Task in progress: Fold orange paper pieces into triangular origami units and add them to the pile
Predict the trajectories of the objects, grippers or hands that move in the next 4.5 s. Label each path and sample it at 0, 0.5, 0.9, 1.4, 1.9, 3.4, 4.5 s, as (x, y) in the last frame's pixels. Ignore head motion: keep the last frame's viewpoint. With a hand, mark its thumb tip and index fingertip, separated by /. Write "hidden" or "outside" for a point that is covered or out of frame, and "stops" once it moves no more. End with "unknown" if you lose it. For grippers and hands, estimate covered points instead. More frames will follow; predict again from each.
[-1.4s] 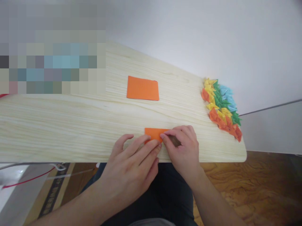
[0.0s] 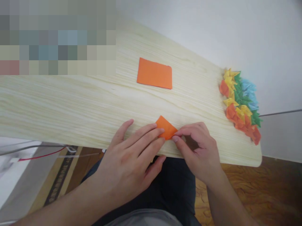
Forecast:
folded orange origami paper: (166, 128) (165, 128) (164, 126) (164, 128) (163, 128) (166, 137) (164, 134)
left hand: (161, 155)/(168, 141) (159, 155)/(165, 145) (160, 154)/(169, 140) (160, 156)/(169, 142) (163, 160)/(170, 143) (157, 155)/(162, 151) (158, 139)/(155, 139)
right hand: (177, 138)/(175, 137) (175, 134)/(175, 136) (173, 134)/(175, 135) (173, 133)/(174, 133) (173, 135)/(175, 132) (170, 141)/(173, 132) (166, 142)/(166, 140)

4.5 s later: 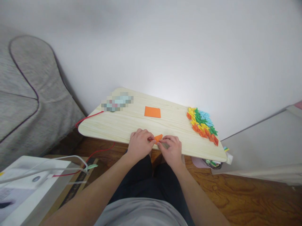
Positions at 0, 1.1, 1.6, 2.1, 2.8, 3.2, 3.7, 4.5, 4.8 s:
folded orange origami paper: (158, 138) (158, 139) (157, 140) (154, 142) (165, 121) (174, 101) (184, 85) (182, 76) (182, 75)
left hand: (155, 140)/(153, 141) (152, 140)/(155, 140) (150, 144)/(155, 142) (149, 148)/(153, 148) (162, 125)/(164, 122) (172, 95)/(172, 95) (180, 87)/(181, 82) (178, 79)/(177, 78) (178, 79)/(178, 77)
right hand: (159, 143)/(160, 142) (159, 143)/(158, 142) (159, 144)/(157, 143) (159, 144)/(157, 143) (167, 120)/(165, 119) (175, 98)/(175, 93) (185, 82)/(185, 75) (183, 81)/(183, 80) (183, 80)/(183, 80)

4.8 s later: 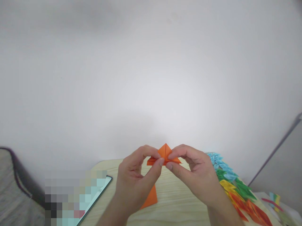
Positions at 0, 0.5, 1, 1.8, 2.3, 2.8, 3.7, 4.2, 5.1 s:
folded orange origami paper: (165, 154) (168, 157) (167, 157) (165, 156) (166, 154) (171, 154) (167, 165) (163, 154) (163, 155)
left hand: (160, 161)/(160, 161) (161, 162)/(158, 158) (162, 162)/(160, 171) (160, 159)/(160, 167) (158, 159)/(159, 165) (160, 160)/(162, 166) (163, 166)/(165, 163) (156, 164)/(155, 160) (161, 163)/(157, 163)
right hand: (168, 163)/(169, 161) (171, 162)/(177, 154) (171, 162)/(172, 159) (174, 160)/(174, 164) (173, 159)/(173, 162) (171, 160)/(172, 163) (168, 166)/(166, 171) (170, 166)/(171, 152) (172, 163)/(174, 161)

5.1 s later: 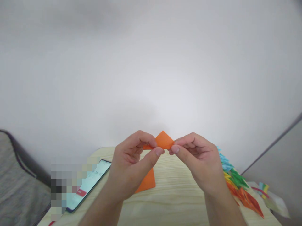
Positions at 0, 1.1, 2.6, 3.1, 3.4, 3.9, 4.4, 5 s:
folded orange origami paper: (163, 141) (163, 142) (170, 143) (171, 143) (175, 144) (176, 144) (171, 144) (170, 140)
left hand: (162, 149)/(157, 149) (160, 147)/(152, 142) (162, 152)/(162, 153) (162, 149)/(163, 145) (164, 150)/(165, 146) (168, 149)/(164, 162) (165, 150)/(162, 160) (164, 146)/(160, 155)
right hand: (173, 148)/(175, 148) (174, 146)/(179, 140) (172, 149)/(173, 147) (172, 148)/(176, 142) (173, 148)/(175, 138) (173, 149)/(176, 138) (177, 146)/(181, 136) (181, 143)/(184, 134)

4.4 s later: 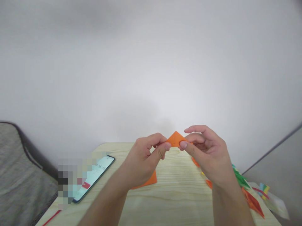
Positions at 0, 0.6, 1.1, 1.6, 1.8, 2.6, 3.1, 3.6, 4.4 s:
folded orange origami paper: (176, 139) (175, 136) (171, 150) (173, 145) (174, 143) (172, 145) (174, 144) stops
left hand: (170, 146)/(167, 155) (168, 142)/(164, 151) (171, 141)/(171, 142) (171, 138)/(169, 144) (169, 136)/(169, 142) (168, 137)/(169, 138) (172, 141)/(171, 139) (172, 140)/(174, 141) (165, 142)/(168, 136)
right hand: (182, 142)/(186, 132) (186, 139)/(189, 130) (182, 147)/(184, 137) (181, 144)/(185, 130) (179, 144)/(181, 134) (176, 147)/(174, 151) (177, 145)/(174, 149) (178, 146)/(174, 149) (178, 142)/(177, 148)

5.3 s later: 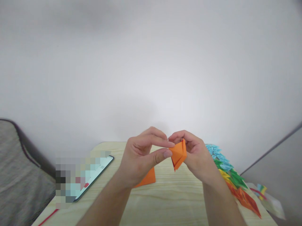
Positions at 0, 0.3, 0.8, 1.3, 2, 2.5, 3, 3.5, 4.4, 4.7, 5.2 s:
folded orange origami paper: (178, 154) (173, 152) (167, 147) (167, 151) (173, 141) (175, 141) (176, 144) (176, 147) (175, 153) (174, 152) (173, 155)
left hand: (171, 153)/(173, 146) (167, 146)/(168, 142) (165, 137)/(164, 140) (167, 140)/(167, 143) (168, 142)/(167, 146) (169, 144)/(169, 143) (167, 148)/(172, 148) (165, 147)/(169, 150) (168, 152)/(172, 157) (168, 151)/(170, 157) (170, 151)/(172, 155)
right hand: (168, 151)/(170, 141) (172, 146)/(171, 143) (172, 147)/(167, 141) (168, 147)/(167, 152) (173, 143)/(170, 144) (173, 146)/(174, 147) (172, 150)/(173, 149) (170, 150)/(170, 149) (172, 154)/(172, 151) (172, 153)/(173, 151) (173, 152)/(174, 152)

